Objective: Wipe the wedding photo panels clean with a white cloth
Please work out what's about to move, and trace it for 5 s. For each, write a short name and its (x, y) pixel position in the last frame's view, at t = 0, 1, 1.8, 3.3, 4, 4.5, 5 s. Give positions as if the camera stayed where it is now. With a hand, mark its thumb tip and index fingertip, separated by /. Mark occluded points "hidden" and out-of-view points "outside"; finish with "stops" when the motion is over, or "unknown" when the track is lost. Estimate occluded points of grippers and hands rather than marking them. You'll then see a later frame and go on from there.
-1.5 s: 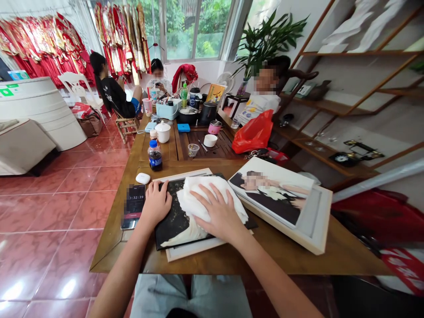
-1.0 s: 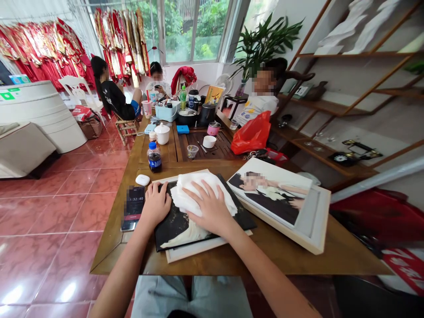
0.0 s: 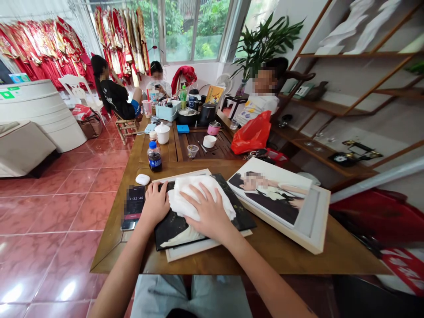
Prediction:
white cloth: (201, 198) (200, 229) (201, 226) (227, 198) (216, 187) (193, 187) (216, 181)
dark wedding photo panel with white back and stand: (199, 216) (201, 199) (203, 198) (201, 212) stops
right hand: (187, 214)/(179, 193) (195, 260)/(176, 228) (194, 254)/(175, 223) (211, 207)/(205, 189) (202, 197)/(197, 181) (180, 200)/(175, 182) (200, 189)/(196, 174)

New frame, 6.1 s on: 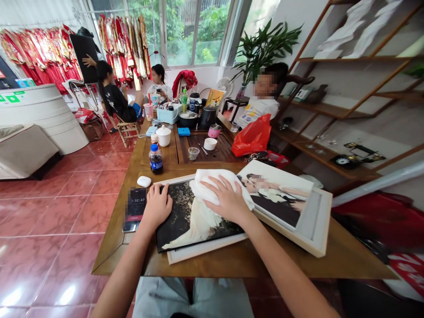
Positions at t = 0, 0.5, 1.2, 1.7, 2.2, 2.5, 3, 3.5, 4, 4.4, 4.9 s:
white cloth: (221, 190) (234, 210) (214, 188) (226, 214) (210, 191) (223, 214) (202, 189) (213, 213) (196, 191) (211, 219) (278, 180)
left hand: (168, 195)/(169, 184) (168, 195)/(168, 184) (168, 195)/(168, 184) (168, 195)/(168, 184) (167, 195)/(169, 183) (168, 195)/(169, 184) (168, 195)/(169, 184) (168, 195)/(169, 184) (168, 196)/(170, 186) (167, 195)/(169, 184) (155, 206)/(154, 194)
right hand: (206, 198)/(201, 183) (217, 223)/(208, 203) (198, 199)/(192, 183) (213, 228)/(202, 207) (194, 205)/(189, 187) (209, 229)/(198, 208) (187, 201)/(182, 183) (201, 230)/(190, 207) (184, 205)/(177, 186) (200, 238)/(188, 216) (257, 194)/(248, 180)

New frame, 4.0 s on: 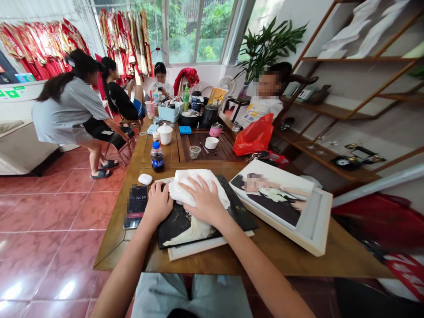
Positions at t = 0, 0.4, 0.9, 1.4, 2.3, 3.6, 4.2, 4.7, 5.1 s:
white cloth: (198, 189) (214, 216) (282, 179) (298, 187) (298, 187) (298, 187) (281, 183) (263, 191) (247, 213)
dark wedding photo panel with white back and stand: (203, 215) (201, 205) (201, 210) (201, 210) (204, 182) (203, 213) stops
left hand: (169, 194)/(171, 184) (168, 193)/(170, 182) (156, 204)/(155, 192) (156, 204)/(157, 195) (154, 188)/(150, 181) (153, 227)/(158, 228) (173, 194)/(179, 187) (180, 192)/(180, 183) (182, 194)/(179, 182)
right hand: (185, 203)/(179, 184) (201, 236)/(189, 214) (258, 193)/(250, 179) (247, 198)/(244, 193) (254, 184)/(252, 178) (241, 206)/(234, 209) (262, 193)/(264, 178) (253, 203)/(249, 190) (228, 232)/(219, 204)

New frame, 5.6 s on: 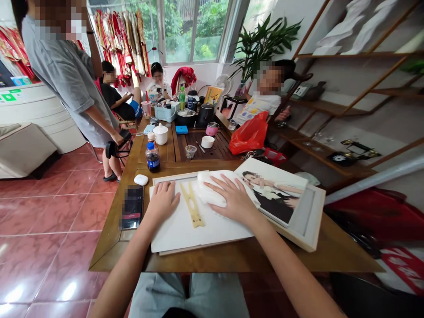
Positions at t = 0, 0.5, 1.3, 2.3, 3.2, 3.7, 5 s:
white cloth: (224, 189) (238, 215) (235, 217) (221, 221) (219, 220) (198, 190) (243, 221)
right hand: (210, 202)/(204, 184) (224, 228)/(213, 205) (220, 233)/(209, 209) (206, 239)/(194, 215) (206, 239)/(194, 214) (189, 207)/(182, 188) (226, 234)/(215, 212)

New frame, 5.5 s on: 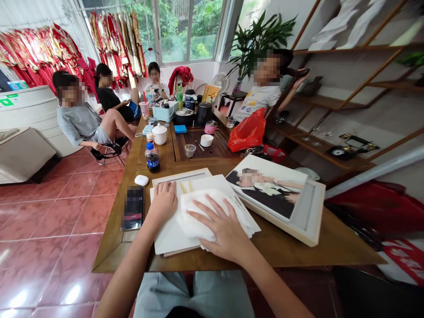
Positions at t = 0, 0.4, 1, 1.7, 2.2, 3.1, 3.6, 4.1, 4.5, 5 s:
white cloth: (215, 215) (239, 207) (227, 199) (205, 192) (221, 187) (230, 190) (248, 216) (229, 189) (246, 217) (219, 185)
right hand: (201, 236)/(187, 212) (217, 214)/(209, 196) (211, 211)/(202, 193) (191, 206)/(183, 189) (200, 194)/(196, 179) (212, 197)/(206, 182) (228, 226)/(218, 205) (209, 198)/(204, 181) (225, 225)/(216, 204) (200, 190)/(198, 176)

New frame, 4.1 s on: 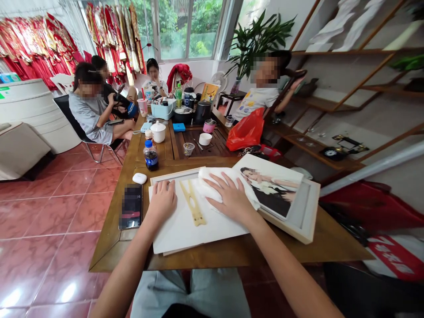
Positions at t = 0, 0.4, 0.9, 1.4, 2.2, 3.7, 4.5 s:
white cloth: (227, 188) (244, 215) (218, 184) (225, 197) (223, 186) (223, 213) (210, 200)
right hand: (208, 196)/(203, 180) (223, 224)/(214, 203) (199, 189)/(196, 175) (207, 202)/(205, 187) (206, 193)/(202, 178) (207, 228)/(195, 207) (195, 217)/(186, 200)

